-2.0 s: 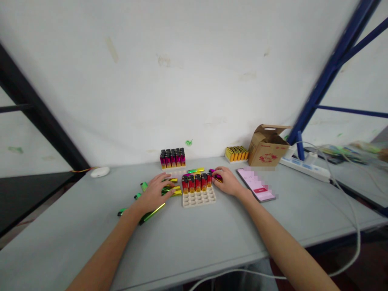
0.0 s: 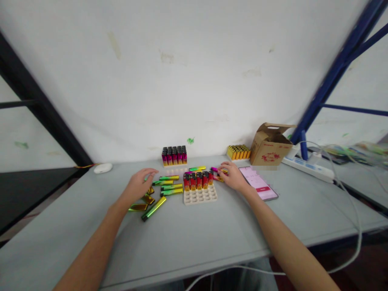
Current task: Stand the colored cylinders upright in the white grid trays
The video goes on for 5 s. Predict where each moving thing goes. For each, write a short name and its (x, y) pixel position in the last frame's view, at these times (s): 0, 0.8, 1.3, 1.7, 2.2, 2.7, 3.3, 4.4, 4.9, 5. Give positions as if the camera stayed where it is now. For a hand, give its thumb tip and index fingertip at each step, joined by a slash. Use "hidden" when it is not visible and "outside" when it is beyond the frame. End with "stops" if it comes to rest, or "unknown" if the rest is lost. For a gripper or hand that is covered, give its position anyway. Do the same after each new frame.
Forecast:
white grid tray with red lighters: (199, 188) (199, 188) (199, 188) (199, 188) (199, 188) (202, 200) (200, 191) (197, 184) stops
left hand: (156, 173)/(158, 174) (176, 193)/(177, 179) (172, 191)/(177, 182) (172, 191)/(177, 182) (190, 201)/(186, 172) (193, 216)/(190, 183) (193, 206)/(188, 179) (166, 178)/(166, 174) (163, 182)/(165, 181) (160, 182)/(164, 182)
right hand: (219, 172)/(217, 172) (216, 177)/(216, 170) (215, 177)/(214, 171) (221, 160)/(217, 164) (224, 160)/(218, 162) (224, 159)/(218, 162) (215, 174)/(211, 170) (219, 170)/(218, 171) stops

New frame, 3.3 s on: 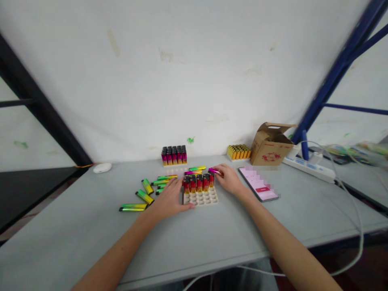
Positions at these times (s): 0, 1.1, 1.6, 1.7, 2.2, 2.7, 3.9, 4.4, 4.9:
white grid tray with red lighters: (200, 192) (197, 184) stops
green and gold lighter: (160, 183) (160, 183) (162, 182) (162, 182) (161, 182) (166, 178) (222, 168) stops
left hand: (193, 206)/(188, 178) (165, 178)/(165, 174) (162, 182)/(164, 181) (159, 182)/(164, 182) (156, 185)/(157, 181) (158, 174)/(159, 175) (178, 182)/(177, 173) (179, 183)/(180, 176) (183, 189)/(180, 178)
right hand: (215, 174)/(210, 170) (219, 170)/(218, 171) (219, 171)/(218, 172) (219, 170)/(218, 172) (219, 170)/(218, 172) (221, 167)/(220, 163) (217, 164)/(215, 161) (224, 161)/(225, 174) (222, 160)/(219, 169)

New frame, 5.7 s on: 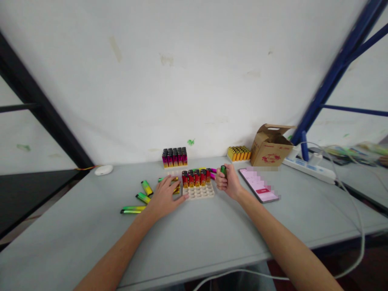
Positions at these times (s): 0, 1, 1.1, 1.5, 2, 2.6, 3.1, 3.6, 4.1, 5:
left hand: (186, 195)/(181, 182) (187, 195)/(181, 183) (187, 195)/(181, 183) (186, 195)/(181, 182) (186, 195)/(181, 184) (184, 195)/(179, 183) (183, 196)/(180, 183) (174, 195)/(175, 185) stops
right hand: (221, 163)/(224, 176) (220, 165)/(222, 176) (221, 164)/(221, 175) (223, 163)/(219, 164) (219, 167)/(218, 165) (220, 172)/(217, 170) (218, 173)/(216, 172) (219, 173)/(216, 170) (220, 175)/(216, 173) (219, 164)/(215, 169)

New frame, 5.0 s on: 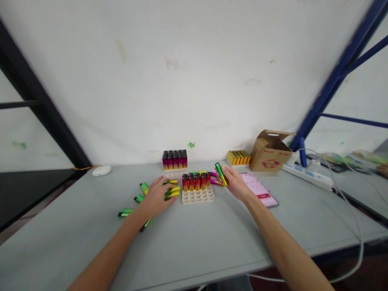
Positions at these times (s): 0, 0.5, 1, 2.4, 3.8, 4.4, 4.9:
green and gold lighter: (221, 175) (211, 182) stops
green and gold lighter: (173, 190) (173, 190) (173, 190) (187, 194) (230, 173) stops
left hand: (175, 196)/(175, 189) (176, 196)/(175, 189) (168, 188)/(168, 183) (186, 190)/(180, 186) (174, 192)/(170, 190) (173, 188)/(171, 179) (169, 184)/(172, 181)
right hand: (220, 168)/(216, 173) (212, 183)/(211, 178) (212, 181)/(207, 175) (187, 205)/(187, 194) (229, 165)/(229, 177) (228, 166)/(229, 177) (231, 162)/(228, 173)

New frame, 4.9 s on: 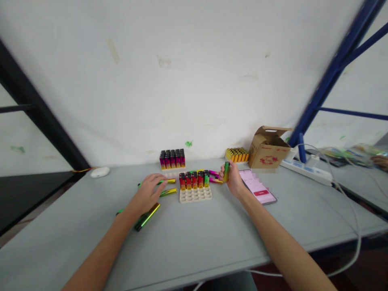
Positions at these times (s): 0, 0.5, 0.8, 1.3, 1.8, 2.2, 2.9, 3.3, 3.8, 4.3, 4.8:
green and gold lighter: (226, 171) (226, 172) (220, 173) (221, 174) (221, 174) (222, 171) (217, 174) (211, 182) (209, 182) (207, 185) (207, 185)
left hand: (167, 183)/(169, 181) (172, 192)/(170, 179) (173, 195)/(171, 176) (174, 194)/(174, 181) (174, 193)/(174, 183) (171, 194)/(171, 187) (179, 202)/(177, 187) (179, 201)/(177, 188) (180, 202)/(178, 187) (183, 202)/(178, 176) (185, 203)/(185, 181)
right hand: (228, 159)/(225, 171) (225, 163)/(227, 174) (219, 165)/(219, 177) (219, 168)/(222, 176) (219, 168)/(221, 175) (223, 165)/(220, 171) (215, 169)/(214, 173) (211, 183)/(212, 179) (209, 184)/(209, 178) (208, 183)/(210, 164) (206, 206)/(204, 178)

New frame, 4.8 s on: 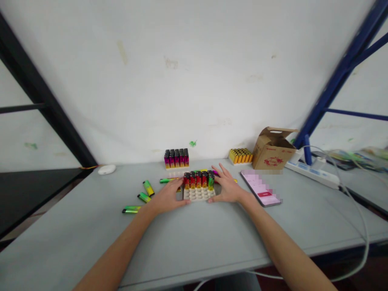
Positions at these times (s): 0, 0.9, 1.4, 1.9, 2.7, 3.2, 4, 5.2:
white grid tray with red lighters: (199, 188) (203, 200) (201, 194) (198, 186) stops
green and gold lighter: (210, 179) (215, 191) (213, 186) (209, 176) stops
green and gold lighter: (211, 184) (216, 195) (214, 191) (210, 181) stops
green and gold lighter: (175, 190) (175, 190) (175, 190) (173, 191) (170, 191) (174, 179) (211, 179) (217, 178)
left hand: (189, 201)/(189, 180) (191, 220)/(190, 190) (190, 211)/(187, 184) (190, 200)/(185, 178) (167, 194)/(166, 191) (173, 181)/(172, 176) (182, 185)/(184, 182) (183, 189)/(182, 183)
right hand: (210, 205)/(208, 177) (222, 171)/(217, 173) (217, 182)/(218, 182) (217, 179)/(220, 173) (219, 178)/(219, 174) (224, 170)/(220, 168) (208, 184)/(205, 181) (216, 172)/(219, 183)

